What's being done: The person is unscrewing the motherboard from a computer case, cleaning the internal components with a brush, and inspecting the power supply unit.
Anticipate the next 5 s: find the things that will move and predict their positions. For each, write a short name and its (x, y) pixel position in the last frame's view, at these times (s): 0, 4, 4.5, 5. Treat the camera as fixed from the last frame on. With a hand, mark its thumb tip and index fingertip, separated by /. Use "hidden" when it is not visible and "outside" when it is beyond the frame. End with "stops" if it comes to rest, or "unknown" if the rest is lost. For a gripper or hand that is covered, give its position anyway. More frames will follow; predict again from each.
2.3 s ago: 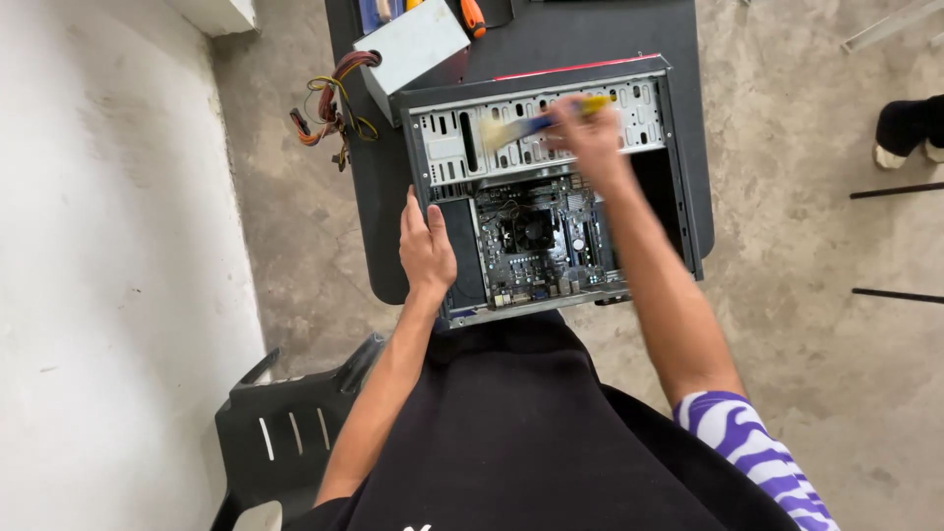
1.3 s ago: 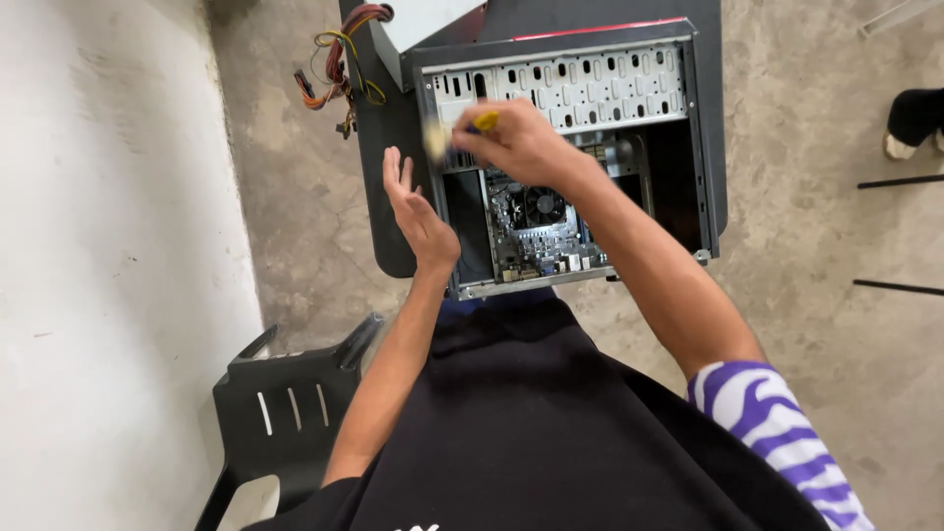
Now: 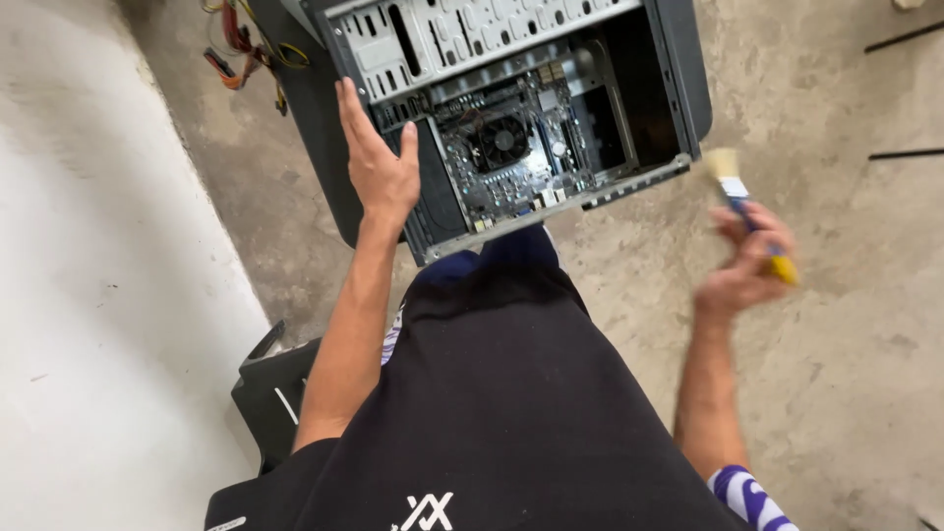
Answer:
paintbrush with blue and yellow handle: (746, 215) (629, 264) (609, 279) (658, 239)
right hand: (753, 228)/(745, 224) (614, 283)/(601, 282) (627, 292)/(614, 294) (631, 256)/(623, 250)

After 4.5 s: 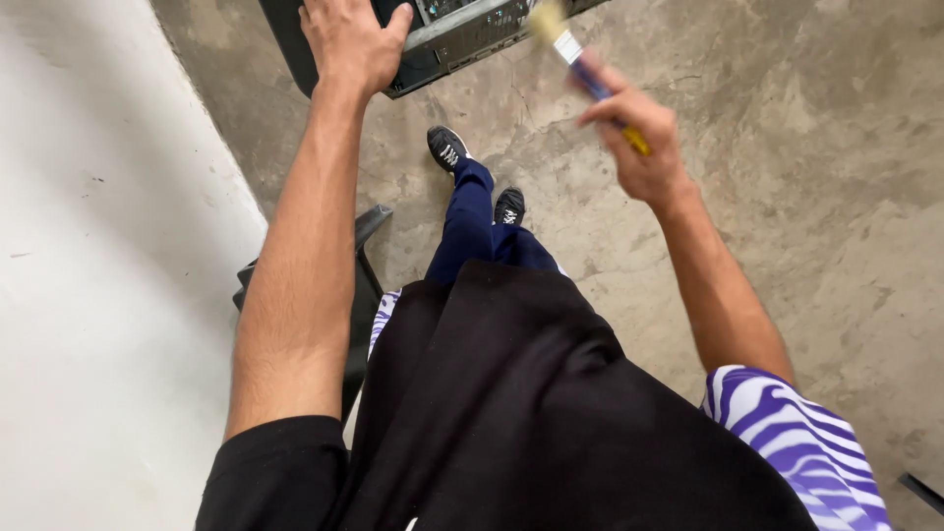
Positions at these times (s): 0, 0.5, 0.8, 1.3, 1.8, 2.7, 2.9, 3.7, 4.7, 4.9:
paintbrush with blue and yellow handle: (590, 80) (668, 51) (586, 84) (572, 81) outside outside outside outside outside outside
left hand: (405, 7)/outside (407, 12)/outside (407, 10)/outside outside outside (397, 2)/outside outside (400, 9)/outside outside outside
right hand: (615, 97)/(596, 101) (633, 84)/(623, 74) (608, 105)/(592, 94) (582, 78)/(569, 63) outside outside outside outside outside outside

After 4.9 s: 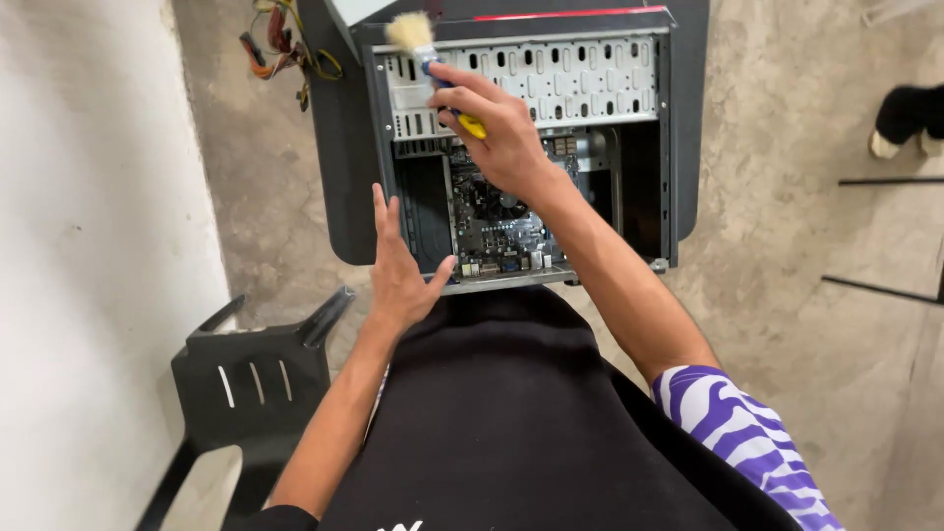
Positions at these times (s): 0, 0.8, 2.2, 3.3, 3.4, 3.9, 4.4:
paintbrush with blue and yellow handle: (440, 80) (376, 150) (435, 206) (436, 227) (435, 214) (550, 245) (612, 267)
left hand: (455, 254)/(396, 199) (384, 265)/(335, 218) (376, 237)/(388, 228) (381, 236)/(391, 228) (396, 238)/(380, 218) (528, 258)/(492, 253) (576, 240)/(570, 233)
right hand: (439, 129)/(431, 127) (377, 177)/(376, 180) (424, 219)/(427, 217) (419, 213)/(424, 229) (429, 213)/(427, 220) (585, 215)/(566, 244) (600, 264)/(599, 256)

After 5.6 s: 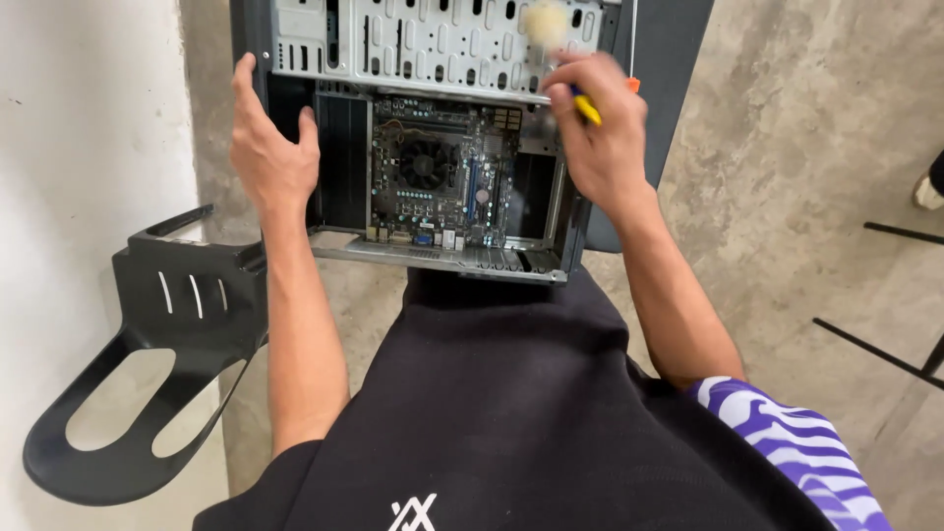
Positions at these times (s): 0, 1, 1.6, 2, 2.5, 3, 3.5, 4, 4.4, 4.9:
paintbrush with blue and yellow handle: (566, 71) (724, 62) (664, 122) (659, 119) (659, 126) (677, 212) (717, 255) outside (409, 54) outside
left hand: (299, 103)/(246, 56) (307, 104)/(249, 56) (308, 109)/(249, 60) (285, 95)/(243, 61) outside outside outside outside (209, 157)/(98, 21) (57, 39)/outside
right hand: (543, 103)/(527, 112) (701, 89)/(686, 79) (639, 155)/(665, 121) (644, 138)/(647, 127) (647, 150)/(646, 132) (658, 224)/(664, 216) (697, 207)/(681, 221) outside (362, 70)/(353, 12) (199, 8)/outside

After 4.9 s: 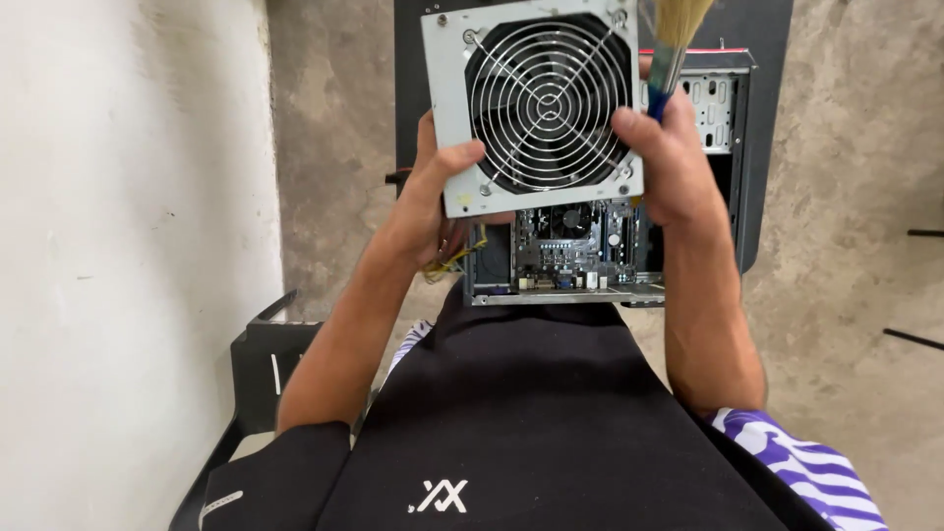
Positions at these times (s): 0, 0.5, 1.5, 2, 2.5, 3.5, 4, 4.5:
paintbrush with blue and yellow handle: (661, 89) (548, 228) (594, 232) (599, 293) (570, 224) (537, 236) (559, 184) (546, 272)
grey power supply unit with cables: (534, 106) (461, 114) (474, 178) (455, 180) (480, 158) (419, 58) (443, 80) (461, 103)
left hand: (479, 151)/(463, 112) (425, 126)/(453, 119) (407, 183)/(452, 133) (390, 180)/(446, 120) (421, 158)/(469, 112) (401, 140)/(459, 124) (400, 143)/(457, 115) (375, 135)/(458, 94)
right hand: (611, 119)/(620, 65) (619, 210)/(568, 209) (633, 253)/(543, 230) (658, 259)/(555, 265) (660, 224)/(546, 217) (562, 251)/(477, 218) (563, 237)/(532, 238) (538, 269)/(493, 235)

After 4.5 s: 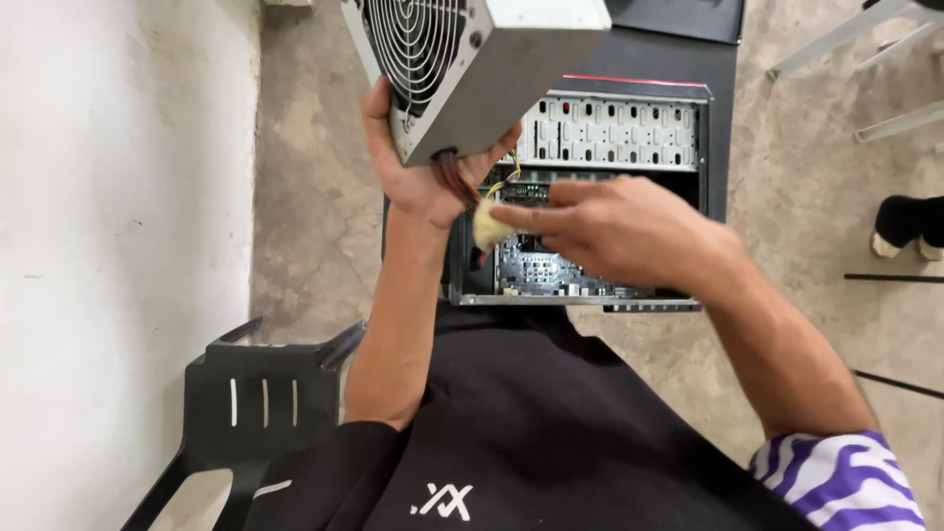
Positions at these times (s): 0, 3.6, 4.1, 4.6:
paintbrush with blue and yellow handle: (543, 224) (578, 82) (605, 91) (630, 99)
right hand: (534, 221)/(491, 188) (543, 70)/(533, 73) unknown

